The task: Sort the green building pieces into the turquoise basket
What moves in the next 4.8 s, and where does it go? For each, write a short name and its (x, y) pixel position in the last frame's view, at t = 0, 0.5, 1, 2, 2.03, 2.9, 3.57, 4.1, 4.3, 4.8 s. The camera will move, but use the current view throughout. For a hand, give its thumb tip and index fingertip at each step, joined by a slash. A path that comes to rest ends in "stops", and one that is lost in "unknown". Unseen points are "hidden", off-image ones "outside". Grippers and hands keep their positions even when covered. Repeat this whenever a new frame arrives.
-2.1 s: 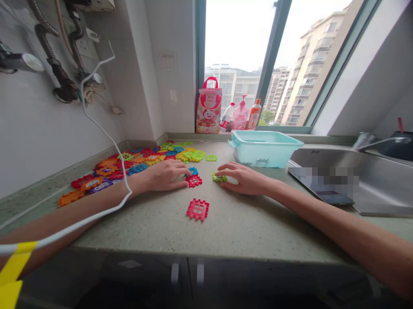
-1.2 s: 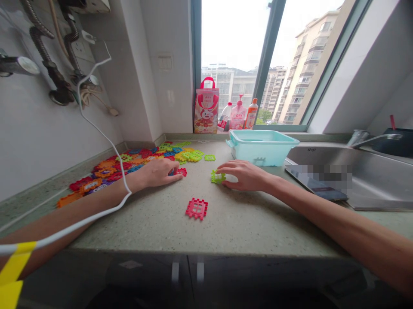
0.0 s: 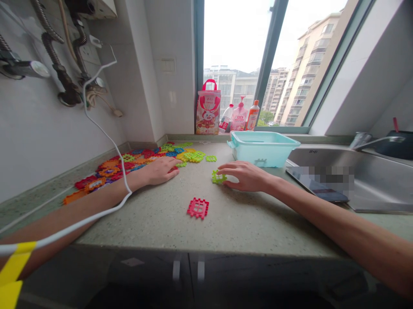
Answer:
green building piece: (219, 178) (219, 175) (220, 158) (214, 163) (216, 163) (224, 171) (212, 176) (215, 176) (217, 175) (220, 175)
green building piece: (211, 159) (211, 159) (211, 159) (210, 163) (211, 164) (220, 173) (210, 178) (211, 178) (213, 177) (215, 177)
green building piece: (181, 164) (182, 165) (190, 175) (197, 172) (198, 172) (201, 177) (210, 191) (210, 191) (204, 186) (200, 180)
left hand: (178, 171)/(181, 164) (182, 173)/(182, 166) (186, 180)/(192, 177) (190, 173)/(198, 172) (190, 171)/(198, 170) (195, 171)/(201, 171) (203, 179)/(207, 178) (209, 184)/(207, 169) (204, 178)/(202, 170) (201, 173)/(201, 170)
right hand: (225, 181)/(216, 176) (225, 179)/(215, 175) (222, 165)/(217, 155) (211, 165)/(213, 163) (213, 166)/(214, 164) (221, 177)/(219, 169) (213, 179)/(208, 172) (216, 179)/(211, 174) (219, 178)/(212, 173) (221, 181)/(217, 174)

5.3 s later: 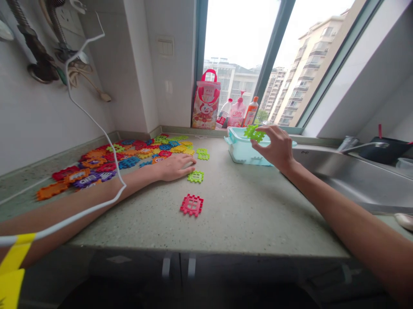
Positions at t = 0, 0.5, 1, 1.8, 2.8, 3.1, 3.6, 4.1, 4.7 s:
green building piece: (254, 134) (250, 138) (248, 153) stops
green building piece: (196, 177) (196, 177) (196, 177) (196, 177) (211, 171) stops
green building piece: (116, 149) (116, 149) (116, 149) (116, 149) (172, 163) (191, 167) (198, 168) stops
left hand: (195, 169)/(196, 166) (195, 169)/(196, 166) (194, 166)/(197, 165) (196, 170)/(197, 166) (134, 132)/(134, 136) (186, 165)/(189, 169) (189, 164)/(186, 156) (180, 158)/(172, 154) (184, 162)/(177, 157)
right hand: (254, 139)/(255, 132) (249, 141)/(252, 139) (212, 181)/(200, 168) (213, 181)/(209, 177) (218, 177)/(215, 175) stops

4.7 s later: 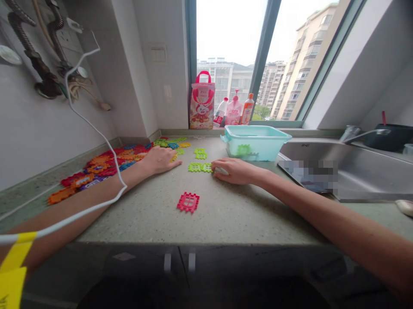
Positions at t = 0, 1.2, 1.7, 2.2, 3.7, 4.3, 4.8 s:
green building piece: (207, 168) (201, 160) (200, 163) (201, 164) (214, 161) (217, 161) (216, 164)
bunch of green building pieces: (161, 143) hidden (168, 138) (149, 107) (208, 68) hidden hidden
left hand: (181, 163)/(175, 159) (177, 143)/(168, 143) (176, 139)/(167, 136) (133, 101)/(152, 110) (188, 66)/(206, 78) (232, 105)/(236, 109) (183, 142)/(181, 145)

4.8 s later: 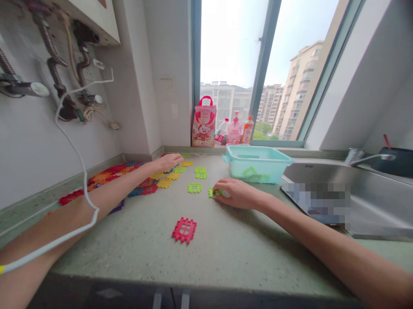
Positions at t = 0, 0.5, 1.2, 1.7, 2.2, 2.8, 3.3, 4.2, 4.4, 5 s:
green building piece: (194, 188) (194, 188) (194, 188) (194, 188) (194, 188) (194, 188) (194, 188) (194, 188) (194, 188) (199, 202)
green building piece: (201, 176) (201, 176) (201, 176) (201, 176) (201, 176) (201, 176) (214, 192) (242, 219) stops
green building piece: (201, 171) (201, 171) (201, 171) (201, 171) (201, 171) (201, 171) (207, 185) (231, 206) stops
green building piece: (180, 170) (180, 170) (186, 173) (188, 175) (191, 177) (190, 176) (186, 180) (193, 186) (193, 186) (200, 197)
green building piece: (186, 155) (186, 155) (186, 155) (186, 155) (186, 155) (190, 158) (199, 170) (230, 179) (230, 180) (232, 201)
left hand: (184, 160)/(183, 163) (174, 175)/(178, 173) (173, 177)/(183, 176) unknown
right hand: (217, 197)/(214, 196) (218, 197)/(213, 193) (243, 160)/(243, 156) (214, 189)/(208, 180) (199, 162)/(196, 157) (191, 159)/(190, 158) (204, 174)/(200, 173) (234, 186)/(228, 179) (235, 189)/(225, 179) (230, 207)/(226, 201)

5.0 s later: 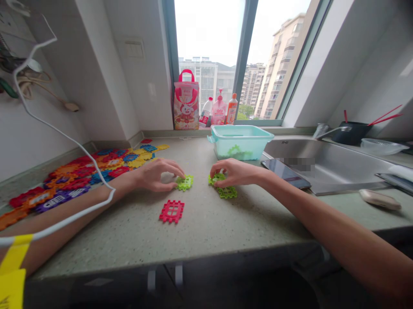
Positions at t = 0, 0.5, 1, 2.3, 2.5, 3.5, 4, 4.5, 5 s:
red square building piece: (172, 211) (172, 211) (172, 211) (172, 211) (172, 211) (172, 211) (172, 211) (172, 211) (200, 182)
green building piece: (185, 184) (186, 173) (187, 171) (198, 180) (199, 179) hidden hidden hidden hidden
green building piece: (227, 192) (218, 153) (215, 154) (206, 179) (207, 179) hidden hidden hidden hidden
green building piece: (219, 185) (215, 172) (208, 175) (202, 182) (203, 182) hidden hidden hidden hidden
green building piece: (185, 179) (188, 170) (188, 168) (195, 179) (196, 178) hidden hidden hidden hidden
green building piece: (217, 179) (217, 150) (213, 153) (206, 178) (207, 177) hidden hidden hidden hidden
left hand: (175, 183)/(183, 179) (182, 178)/(185, 173) (182, 175)/(185, 171) (195, 185)/(197, 166) (195, 185)/(196, 166) (195, 183)/(195, 175) (194, 183)/(195, 175) (192, 181)/(195, 175) (186, 174)/(189, 170)
right hand: (215, 185)/(212, 180) (216, 158)/(212, 152) (212, 161)/(208, 153) (201, 186)/(192, 180) (202, 185)/(192, 181) unknown

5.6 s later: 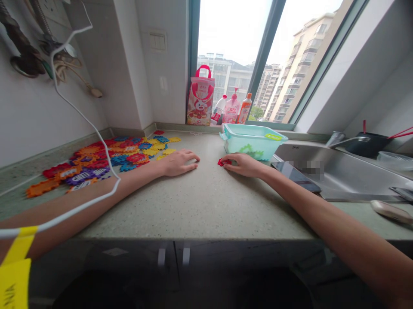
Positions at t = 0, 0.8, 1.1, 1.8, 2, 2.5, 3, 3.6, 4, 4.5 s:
red square building piece: (224, 162) (222, 164) (222, 163) (225, 163) (212, 158) (190, 150) stops
yellow building piece: hidden (173, 152) (174, 152) (182, 158) (190, 170) (201, 169) (204, 165) stops
left hand: (198, 166)/(199, 162) (182, 154)/(175, 152) (181, 154)/(173, 149) (188, 163)/(180, 162) (196, 172)/(187, 172) (198, 172)/(203, 169) (191, 161)/(190, 154) (187, 158)/(183, 155) (188, 159)/(188, 158) (189, 160)/(190, 160)
right hand: (223, 166)/(220, 165) (223, 168)/(218, 167) (223, 168)/(218, 167) (224, 167)/(230, 169) (221, 166)/(219, 165) (220, 171)/(213, 165) (218, 172)/(211, 168) stops

